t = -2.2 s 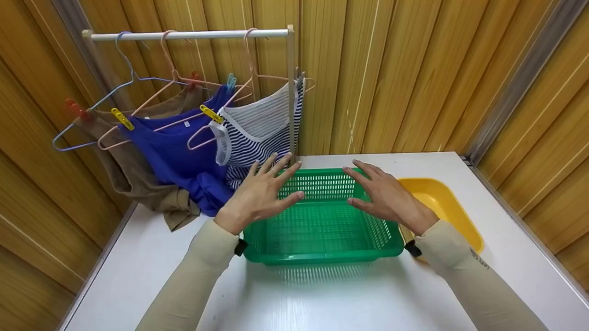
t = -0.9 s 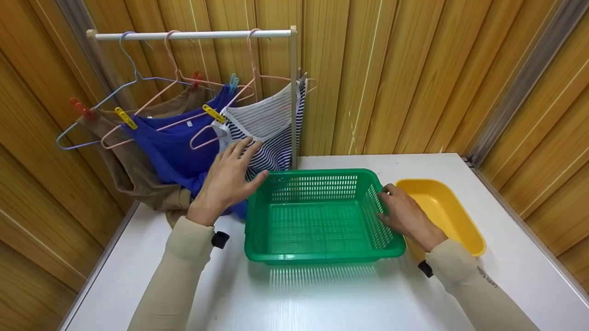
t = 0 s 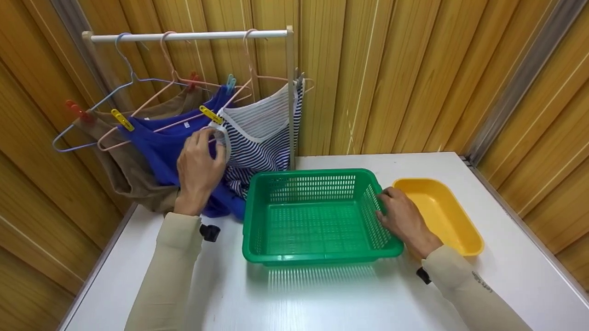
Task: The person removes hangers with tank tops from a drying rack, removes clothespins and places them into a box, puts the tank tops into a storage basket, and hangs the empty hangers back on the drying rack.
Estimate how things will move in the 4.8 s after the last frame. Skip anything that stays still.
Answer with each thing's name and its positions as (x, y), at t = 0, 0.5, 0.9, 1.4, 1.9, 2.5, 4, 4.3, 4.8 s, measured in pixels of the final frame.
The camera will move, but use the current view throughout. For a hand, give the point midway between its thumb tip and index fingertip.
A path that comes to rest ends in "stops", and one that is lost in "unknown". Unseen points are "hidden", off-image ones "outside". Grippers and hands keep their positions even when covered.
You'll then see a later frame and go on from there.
pink wire hanger: (253, 78) (253, 78) (253, 78) (257, 78) (257, 78) (242, 61) (191, 68) (201, 70) (239, 71)
navy and white striped tank top: (260, 137) (260, 137) (259, 138) (261, 137) (262, 136) (251, 130) (224, 138) (230, 140) (252, 138)
gray clothespin: (299, 76) (299, 76) (299, 76) (299, 76) (298, 78) (283, 58) (251, 53) (269, 57) (306, 65)
yellow clothespin: (211, 115) (211, 115) (211, 115) (221, 121) (221, 119) (203, 111) (144, 140) (150, 140) (185, 130)
left hand: (222, 139) (210, 137) (210, 136) (223, 138) (225, 138) (209, 131) (151, 161) (156, 160) (187, 151)

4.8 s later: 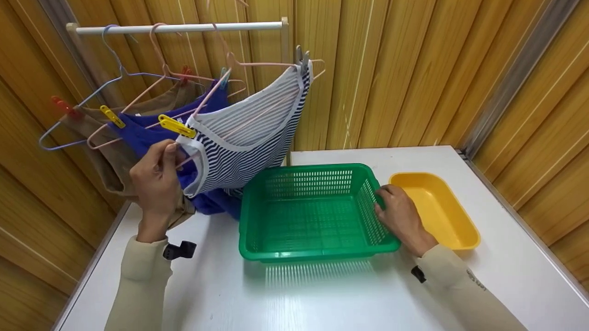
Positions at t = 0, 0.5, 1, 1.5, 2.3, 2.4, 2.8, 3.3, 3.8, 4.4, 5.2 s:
pink wire hanger: (233, 64) (276, 76) (304, 78) (319, 99) (324, 142) (324, 146) (326, 153) (322, 159) (322, 168) stops
navy and white striped tank top: (247, 134) (271, 137) (292, 141) (303, 158) (298, 181) (298, 183) (297, 184) (296, 187) stops
gray clothespin: (302, 58) (340, 74) (369, 81) (386, 105) (378, 159) (378, 162) (375, 170) stops
yellow clothespin: (178, 127) (214, 126) (238, 127) (250, 140) (265, 167) (266, 168) (269, 174) (267, 183) (265, 193) stops
left hand: (181, 149) (214, 147) (235, 147) (247, 159) (260, 180) (261, 182) (264, 187) (264, 197) (263, 206) stops
right hand: (380, 200) (381, 200) (381, 200) (381, 200) (381, 200) (381, 200) (381, 199) (380, 200) (380, 200) (381, 198) (378, 173)

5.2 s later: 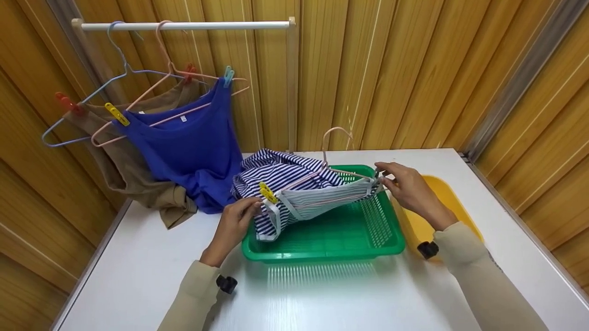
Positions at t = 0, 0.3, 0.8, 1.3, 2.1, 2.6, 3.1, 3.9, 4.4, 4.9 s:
navy and white striped tank top: (297, 189) (297, 189) (297, 189) (297, 189) (297, 189) (297, 190) (297, 190) (292, 190) (283, 165) (284, 165)
gray clothespin: (378, 177) (379, 177) (379, 180) (406, 170) (411, 201) (414, 220) stops
right hand: (383, 175) (384, 177) (387, 181) (411, 171) (420, 215) (417, 205) (403, 189) (316, 190) (270, 194) (267, 199)

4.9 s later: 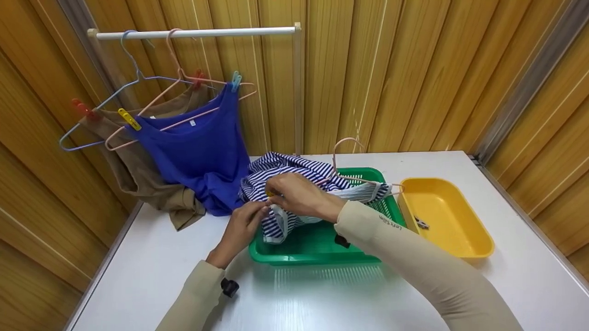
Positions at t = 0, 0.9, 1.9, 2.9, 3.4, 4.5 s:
pink wire hanger: (335, 173) (335, 153) (335, 175) stops
navy and white striped tank top: (290, 168) (287, 190) (301, 193) stops
yellow clothespin: (272, 193) (297, 180) (428, 166) (431, 221) (432, 243) (432, 243)
right hand: (273, 202) (298, 186) (426, 169) (431, 233) (431, 221) (377, 189)

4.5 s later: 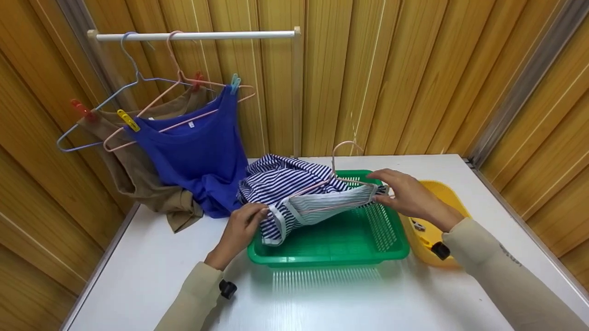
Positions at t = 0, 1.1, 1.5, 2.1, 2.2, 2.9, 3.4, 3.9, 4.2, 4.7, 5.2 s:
left hand: (273, 214) (272, 214) (272, 214) (272, 214) (272, 214) (272, 214) (272, 214) (272, 211) (273, 210) (292, 201) (297, 205)
right hand: (375, 191) (384, 194) (395, 191) (407, 193) (408, 194) (403, 200) (397, 197) (395, 199) (397, 201) stops

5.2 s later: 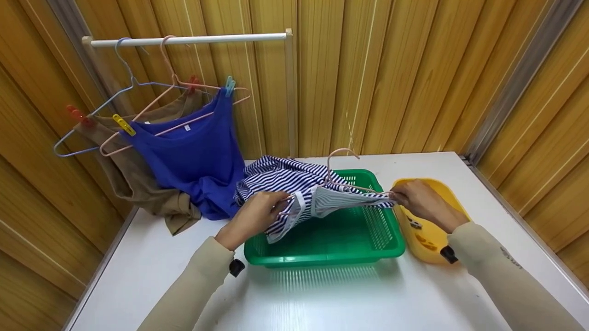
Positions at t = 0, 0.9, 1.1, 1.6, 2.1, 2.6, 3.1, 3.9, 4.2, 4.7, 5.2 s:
left hand: (293, 206) (274, 214) (272, 215) (275, 211) (306, 192) (322, 195) (308, 202) (289, 208) (279, 209) (259, 213) (242, 221)

